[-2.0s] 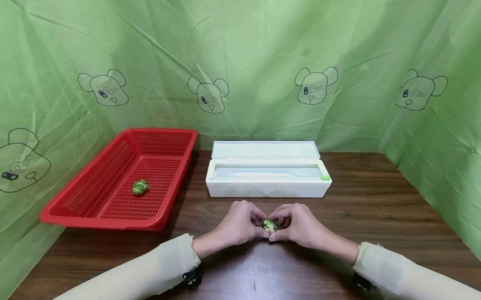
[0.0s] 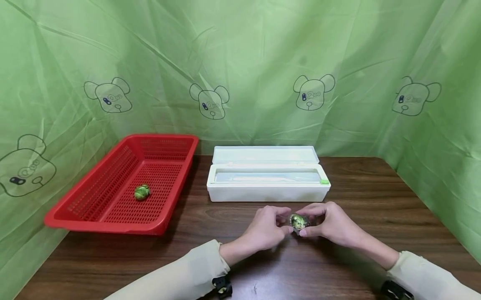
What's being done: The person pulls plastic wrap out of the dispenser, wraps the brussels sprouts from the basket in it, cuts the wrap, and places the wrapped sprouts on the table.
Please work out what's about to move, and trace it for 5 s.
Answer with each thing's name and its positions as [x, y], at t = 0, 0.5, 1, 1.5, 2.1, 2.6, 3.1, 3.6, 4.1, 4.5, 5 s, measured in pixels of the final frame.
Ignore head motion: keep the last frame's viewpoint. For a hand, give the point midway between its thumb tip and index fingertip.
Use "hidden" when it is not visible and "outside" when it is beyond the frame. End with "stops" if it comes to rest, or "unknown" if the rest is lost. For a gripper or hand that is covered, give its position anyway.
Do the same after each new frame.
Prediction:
plastic-wrapped brussels sprout: [298, 223] [316, 221] [334, 216] [351, 213] [362, 210] [363, 211] [363, 210] [361, 213] stops
left hand: [292, 222] [311, 224] [326, 222] [338, 223] [346, 221] [346, 222] [334, 223] [278, 219] [247, 219] [235, 200] [226, 181]
right hand: [297, 226] [316, 223] [335, 218] [353, 214] [365, 211] [366, 212] [351, 210] [308, 235] [287, 242] [294, 228] [309, 195]

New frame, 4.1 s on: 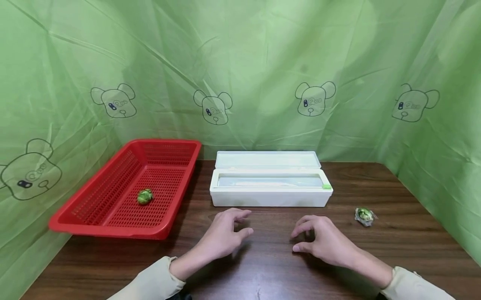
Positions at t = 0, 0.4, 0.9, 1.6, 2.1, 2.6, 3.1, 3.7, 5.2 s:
clear plastic wrap sheet: hidden hidden hidden [272, 185] [272, 182] [272, 177] [270, 177] [270, 176] [269, 171]
left hand: [251, 223] [238, 204] [229, 184] [230, 185] [230, 178] [229, 175] [228, 173] [226, 170] [223, 159]
right hand: [291, 246] [298, 232] [312, 199] [313, 190] [313, 186] [313, 177] [310, 177] [312, 173] [313, 162]

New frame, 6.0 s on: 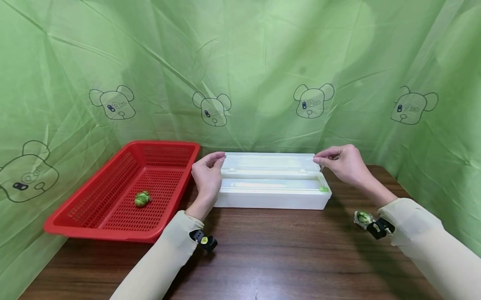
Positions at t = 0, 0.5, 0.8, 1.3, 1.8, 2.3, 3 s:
clear plastic wrap sheet: [269, 171] [270, 169] [270, 167] [270, 164] [271, 160] [272, 157] [272, 151]
left hand: [222, 154] [221, 149] [221, 146] [220, 140] [219, 133] [217, 126] [214, 115]
right hand: [315, 160] [318, 156] [319, 153] [323, 147] [326, 139] [329, 132] [335, 120]

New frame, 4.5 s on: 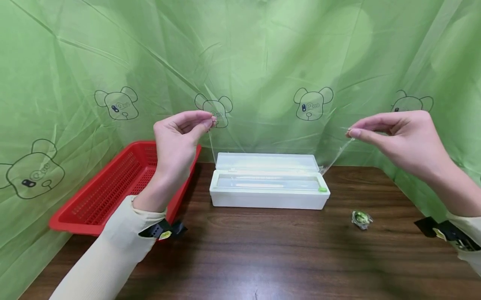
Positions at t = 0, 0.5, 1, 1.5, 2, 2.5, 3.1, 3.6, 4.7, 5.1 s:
clear plastic wrap sheet: [275, 154] [277, 170] [277, 201] [275, 229] [273, 236] [274, 239] stops
left hand: [210, 117] [206, 146] [204, 193] [210, 245] [219, 273] [220, 281] [221, 280] [224, 249] [220, 246] [221, 242]
right hand: [353, 133] [364, 171] [365, 220] [351, 267] [338, 285] [330, 290] [326, 288] [327, 259] [322, 252] [323, 242]

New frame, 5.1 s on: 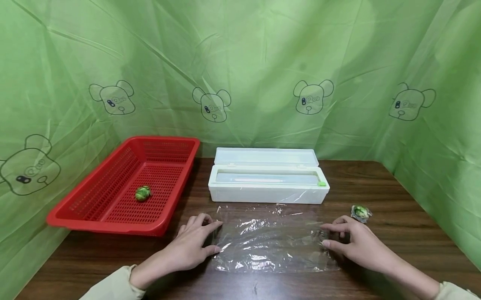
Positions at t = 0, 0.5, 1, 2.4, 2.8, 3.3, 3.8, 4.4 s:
left hand: [220, 238] [218, 237] [220, 237] [224, 229] [182, 173] [152, 176] [144, 191] [143, 195]

